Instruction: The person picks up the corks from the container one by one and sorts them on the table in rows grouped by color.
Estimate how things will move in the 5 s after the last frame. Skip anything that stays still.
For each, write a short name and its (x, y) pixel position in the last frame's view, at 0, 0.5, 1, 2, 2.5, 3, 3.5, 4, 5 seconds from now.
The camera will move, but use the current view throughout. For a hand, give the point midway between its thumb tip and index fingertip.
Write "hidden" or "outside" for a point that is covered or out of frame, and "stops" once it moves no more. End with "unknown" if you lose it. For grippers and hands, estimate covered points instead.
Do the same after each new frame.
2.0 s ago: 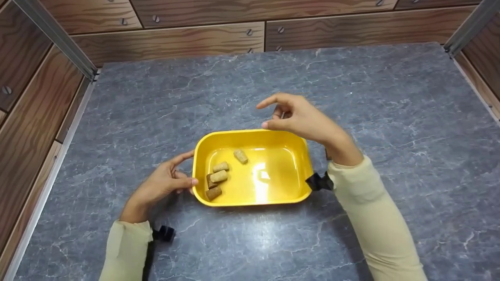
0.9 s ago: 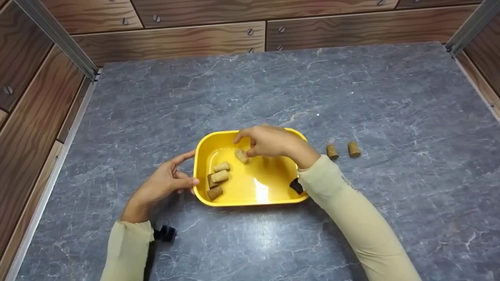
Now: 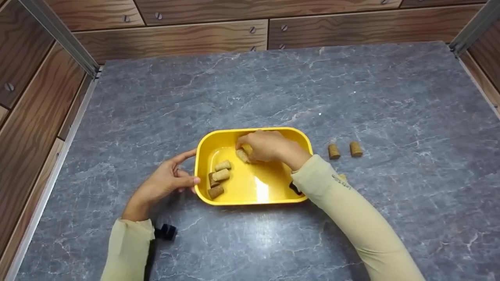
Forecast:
light tan cork: (243, 155) (243, 158) (244, 159) (247, 158) (246, 162) (244, 161) (245, 143) (273, 130) (364, 165)
right hand: (251, 158) (250, 161) (251, 162) (250, 162) (250, 165) (253, 163) (251, 148) (277, 136) (365, 171)

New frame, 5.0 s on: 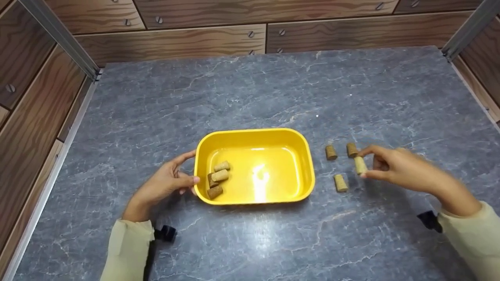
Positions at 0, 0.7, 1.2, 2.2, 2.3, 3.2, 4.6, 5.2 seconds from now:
light tan cork: (360, 165) (365, 183) stops
right hand: (361, 171) (366, 187) (363, 185) (358, 174) (354, 173) (313, 154) (242, 148) (231, 172)

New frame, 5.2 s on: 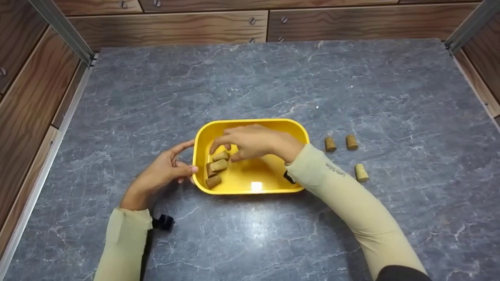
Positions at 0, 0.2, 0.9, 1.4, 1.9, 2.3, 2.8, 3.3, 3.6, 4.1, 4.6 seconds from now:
light tan cork: (219, 165) (219, 165) (219, 163) (218, 163) (216, 164) (220, 156) (248, 134) (284, 129) (312, 132) (353, 137) (377, 147)
right hand: (230, 162) (229, 167) (230, 167) (225, 168) (225, 167) (229, 160) (254, 139) (287, 134) (313, 139) (355, 142) (379, 153)

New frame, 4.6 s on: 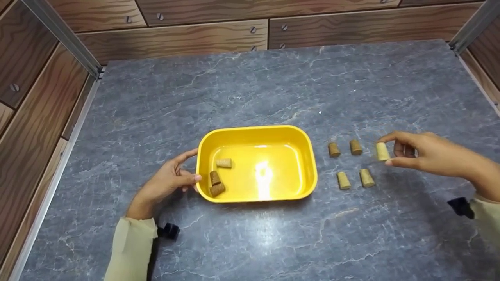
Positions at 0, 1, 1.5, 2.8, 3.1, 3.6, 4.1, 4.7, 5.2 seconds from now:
light tan cork: (382, 151) (391, 176) (394, 175) (389, 177) stops
right hand: (384, 158) (390, 181) (394, 180) (380, 162) (366, 154) (329, 144) (301, 131) (256, 137) (237, 151)

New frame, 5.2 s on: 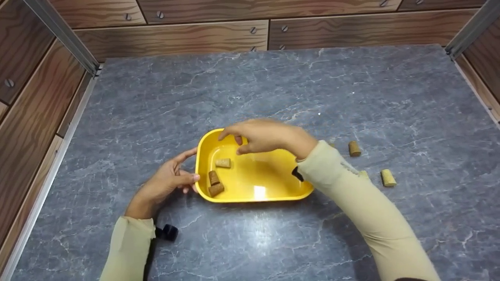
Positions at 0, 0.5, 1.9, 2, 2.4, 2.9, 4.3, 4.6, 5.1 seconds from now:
light tan cork: (223, 163) (223, 163) (228, 149) (230, 144) (249, 132) (296, 117) (398, 150) (407, 156) (403, 165)
right hand: (236, 151) (228, 164) (235, 154) (237, 149) (255, 137) (300, 124) (398, 155) (405, 159) (401, 169)

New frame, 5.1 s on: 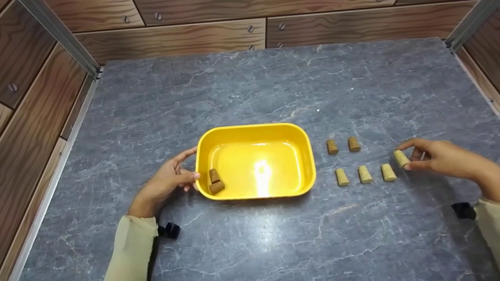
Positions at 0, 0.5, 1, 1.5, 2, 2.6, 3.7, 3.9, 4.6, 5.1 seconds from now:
light tan cork: (402, 158) (407, 167) (408, 172) stops
right hand: (401, 163) (408, 171) (409, 175) (410, 170) (388, 158) (355, 145) (269, 134) (255, 139) (230, 160) (227, 173)

